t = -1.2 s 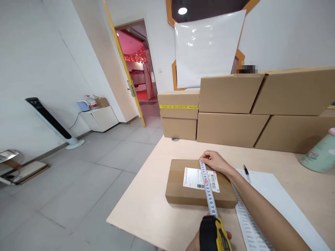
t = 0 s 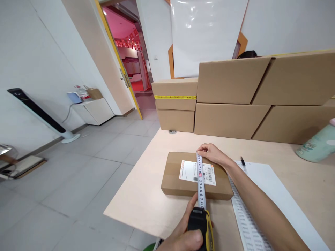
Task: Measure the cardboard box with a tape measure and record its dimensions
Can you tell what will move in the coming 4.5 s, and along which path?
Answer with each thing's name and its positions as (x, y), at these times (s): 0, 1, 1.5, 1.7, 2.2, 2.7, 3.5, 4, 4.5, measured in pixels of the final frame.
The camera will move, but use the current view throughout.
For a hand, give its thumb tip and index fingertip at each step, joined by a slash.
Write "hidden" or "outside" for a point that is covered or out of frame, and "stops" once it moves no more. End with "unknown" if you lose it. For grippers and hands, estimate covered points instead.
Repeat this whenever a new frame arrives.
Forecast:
yellow and black tape measure: (200, 229) (198, 230) (138, 223) (148, 219) (157, 155) (200, 201) (207, 203) (211, 202) (210, 201)
small cardboard box with shipping label: (196, 175) (196, 175) (196, 175) (196, 174) (196, 147) stops
left hand: (198, 235)/(200, 193) (192, 238)/(199, 194) (125, 225)/(140, 189) (136, 216)/(146, 184) (150, 150)/(159, 135) (188, 189)/(196, 166) (192, 185)/(205, 168) (202, 197)/(207, 170) (200, 195)/(208, 169)

